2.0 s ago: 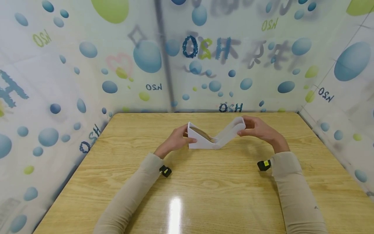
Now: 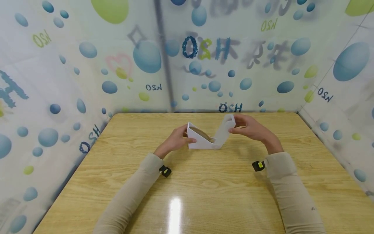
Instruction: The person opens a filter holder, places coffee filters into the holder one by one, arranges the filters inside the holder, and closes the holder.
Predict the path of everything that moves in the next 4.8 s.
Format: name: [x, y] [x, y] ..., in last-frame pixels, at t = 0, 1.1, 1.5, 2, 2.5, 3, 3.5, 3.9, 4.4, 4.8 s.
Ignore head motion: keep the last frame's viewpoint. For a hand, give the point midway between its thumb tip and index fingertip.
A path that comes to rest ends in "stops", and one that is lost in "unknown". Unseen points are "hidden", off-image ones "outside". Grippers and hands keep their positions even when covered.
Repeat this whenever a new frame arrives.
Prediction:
translucent hinged lid of the white coffee filter holder: [224, 130] [221, 130] [220, 129] [218, 129] [216, 129] [215, 129] [213, 129] [211, 130] [209, 131] [207, 131]
right hand: [225, 126] [220, 125] [218, 125] [216, 126] [213, 127] [212, 128] [211, 127] [209, 128] [208, 129] [207, 131]

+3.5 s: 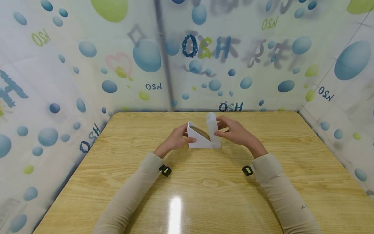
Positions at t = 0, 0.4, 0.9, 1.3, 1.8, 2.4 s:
translucent hinged lid of the white coffee filter holder: [213, 129] [211, 129] [209, 130] [207, 130] [205, 130] [203, 131]
right hand: [211, 127] [209, 127] [208, 128] [207, 130] [207, 133] [206, 134]

